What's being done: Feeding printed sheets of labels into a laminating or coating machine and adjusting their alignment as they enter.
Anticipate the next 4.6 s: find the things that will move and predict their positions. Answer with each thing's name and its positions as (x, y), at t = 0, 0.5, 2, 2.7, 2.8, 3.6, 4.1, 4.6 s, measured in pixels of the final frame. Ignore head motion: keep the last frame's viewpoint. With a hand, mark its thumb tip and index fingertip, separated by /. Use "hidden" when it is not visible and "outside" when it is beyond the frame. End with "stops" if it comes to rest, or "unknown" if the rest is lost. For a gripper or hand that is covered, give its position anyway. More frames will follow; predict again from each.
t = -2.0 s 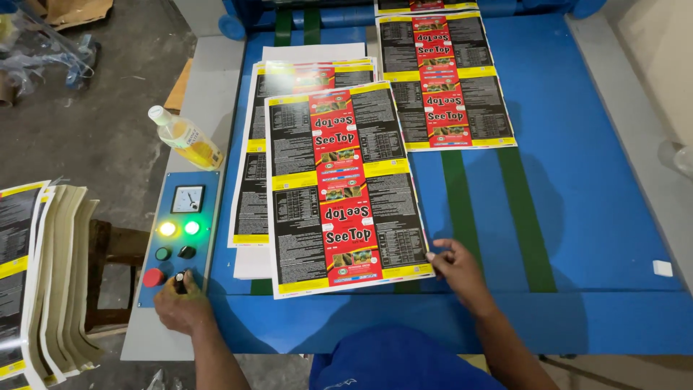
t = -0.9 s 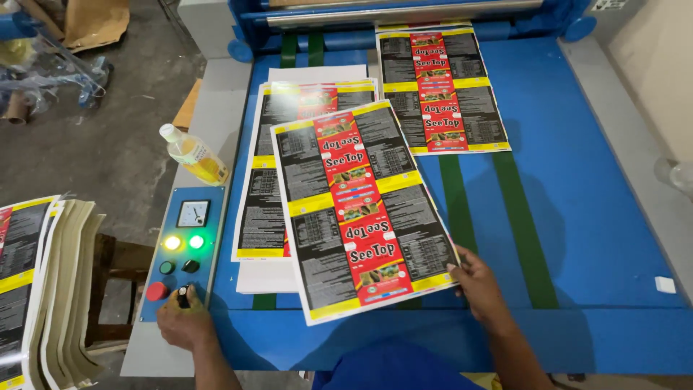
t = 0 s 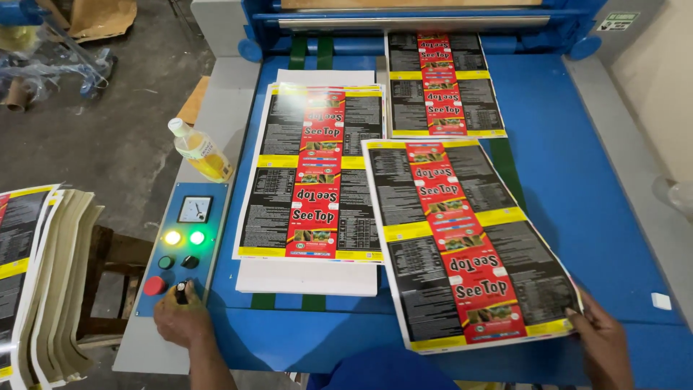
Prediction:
printed SeeTop label sheet: (460, 230) (477, 238) (458, 171) (488, 154) stops
printed SeeTop label sheet: (319, 165) (319, 165) (319, 165) (319, 165) (324, 180) (332, 183) (354, 207) (415, 196)
left hand: (191, 285)/(178, 292) (189, 282)/(176, 289) (207, 278)/(187, 282) (334, 278)/(319, 248) (329, 275)/(322, 251) (328, 259)/(330, 246) (390, 309)/(391, 284) (343, 274)/(343, 258)
right hand: (567, 313)/(571, 287) (574, 326)/(581, 305) (513, 263)/(531, 248) (442, 299)/(448, 280) (431, 302)/(435, 283) (402, 300)/(399, 275) (419, 291)/(412, 285) (483, 288)/(480, 285)

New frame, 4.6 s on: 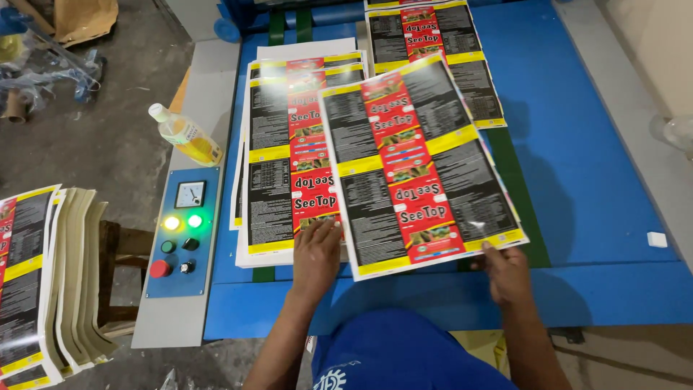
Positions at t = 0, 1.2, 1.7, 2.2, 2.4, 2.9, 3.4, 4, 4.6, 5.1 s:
printed SeeTop label sheet: (408, 158) (469, 182) (486, 179) (504, 160) (502, 157) (425, 182) (439, 159) (437, 118) (432, 94) (415, 81)
printed SeeTop label sheet: (309, 152) (309, 152) (309, 152) (309, 152) (309, 152) (309, 152) (309, 152) (309, 152) (308, 151) (321, 170)
left hand: (341, 242)/(340, 226) (324, 243)/(319, 223) (427, 215)/(429, 175) (499, 145)/(501, 128) (436, 111)/(431, 101) (390, 184)/(374, 160) (345, 257)/(325, 217) (332, 253)/(326, 227) (325, 246)/(326, 231) (340, 230)/(339, 228)
right hand: (484, 244)/(481, 242) (556, 282)/(555, 270) (638, 289)/(647, 274) unknown

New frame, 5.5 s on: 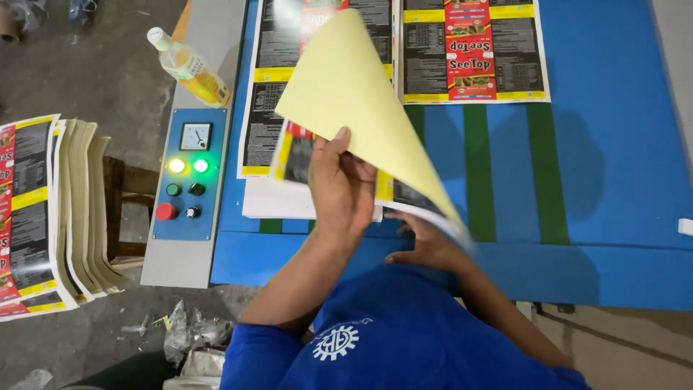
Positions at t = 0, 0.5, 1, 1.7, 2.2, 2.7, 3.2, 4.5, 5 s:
printed SeeTop label sheet: (363, 125) (378, 135) (357, 121) (374, 121) (480, 125) (476, 124) (473, 99) (473, 121) (473, 121)
printed SeeTop label sheet: hidden hidden hidden hidden (321, 76) (321, 76) (321, 76) (326, 114) (325, 115)
left hand: (345, 132)/(349, 119) (396, 187)/(390, 165) (337, 248)/(349, 210) (413, 232)/(417, 213) (363, 175)/(363, 153) (362, 179)/(345, 146) (355, 186)/(349, 154) (352, 166)/(350, 160) (362, 187)/(354, 159)
right hand: (391, 253)/(388, 211) (445, 182)/(437, 174) (433, 137)/(423, 130) (442, 222)/(437, 208) (541, 233)/(542, 225) (533, 222)/(532, 214) (526, 187)/(522, 181) (409, 184)/(406, 165) (398, 189)/(404, 151)

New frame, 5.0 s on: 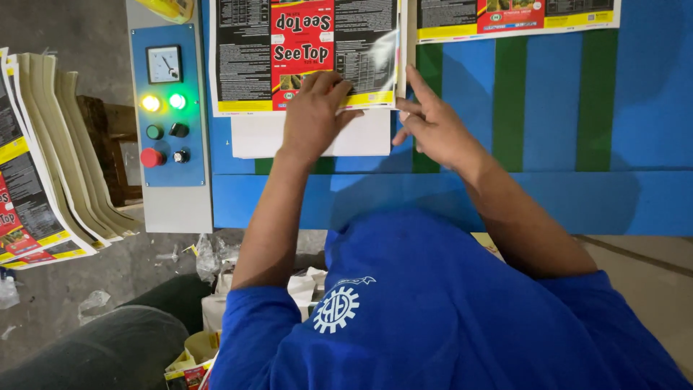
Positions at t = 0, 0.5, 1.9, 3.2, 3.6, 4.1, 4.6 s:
printed SeeTop label sheet: (303, 24) (308, 23) (345, 70) (267, 33) (342, 39) outside outside
printed SeeTop label sheet: hidden hidden hidden hidden (217, 43) (276, 19) (283, 17)
bunch of printed label sheets: (303, 29) (308, 28) (349, 72) (275, 38) (278, 27) stops
left hand: (361, 119)/(348, 83) (355, 102)/(346, 77) (204, 127)/(203, 107) (291, 163)/(293, 156) (383, 181)/(389, 160) (351, 174)/(342, 137) (329, 166)/(334, 141)
right hand: (406, 118)/(412, 66) (414, 89)/(404, 62) (493, 131)/(482, 113) (455, 148)/(444, 132) (451, 128)/(448, 114) (604, 114)/(613, 103) (592, 79)/(598, 66)

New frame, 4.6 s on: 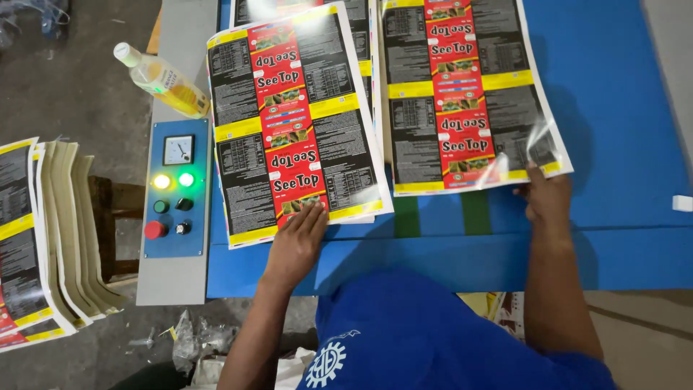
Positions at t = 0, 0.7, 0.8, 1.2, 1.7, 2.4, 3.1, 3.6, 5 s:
printed SeeTop label sheet: (458, 87) (453, 48) outside stops
printed SeeTop label sheet: (286, 119) (281, 124) (274, 125) (291, 141) (316, 141) (393, 102) (468, 117) (474, 139) (458, 108)
printed SeeTop label sheet: hidden hidden hidden hidden (220, 140) (220, 140) (281, 120) (277, 120) (280, 127)
left hand: (318, 233)/(323, 211) (306, 227)/(310, 213) (297, 219)/(296, 207) (356, 233)/(358, 218) (375, 247)/(371, 222) (336, 230)/(321, 201) (321, 224)/(314, 203) (313, 219)/(311, 205) (318, 216)/(321, 204)
right hand: (528, 163)/(530, 154) (522, 143)/(519, 138) (522, 154)/(521, 145) (444, 199)/(441, 186) (424, 211)/(417, 204) (499, 183)/(494, 179) (572, 218)/(568, 212) (580, 236)/(577, 226) (544, 190)/(537, 186)

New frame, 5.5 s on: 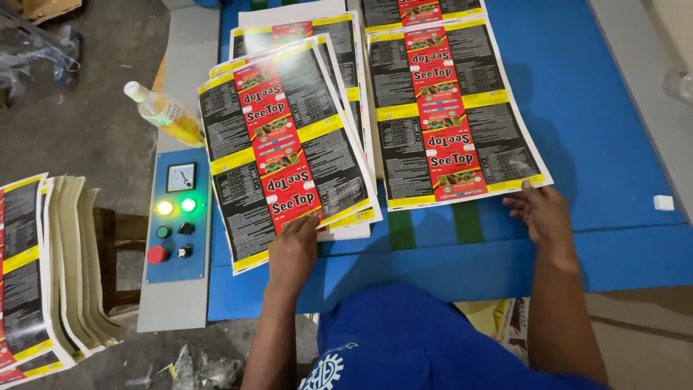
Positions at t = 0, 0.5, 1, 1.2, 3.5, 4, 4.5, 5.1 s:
printed SeeTop label sheet: (442, 107) (408, 0) stops
printed SeeTop label sheet: (277, 146) (293, 150) (300, 161) (323, 158) hidden hidden (475, 123) (442, 126)
bunch of printed label sheets: (281, 148) (281, 148) (281, 148) (281, 148) (265, 137) (270, 136) (268, 134) (270, 127)
left hand: (313, 230)/(314, 217) (335, 234)/(335, 216) (364, 259)/(357, 233) (340, 248)/(335, 227) (304, 223)/(304, 216) (307, 225)/(310, 216) (306, 221)/(306, 219) (300, 216)/(305, 210)
right hand: (526, 183)/(520, 178) (457, 216)/(454, 203) (404, 226)/(399, 217) (439, 223)/(435, 220) unknown

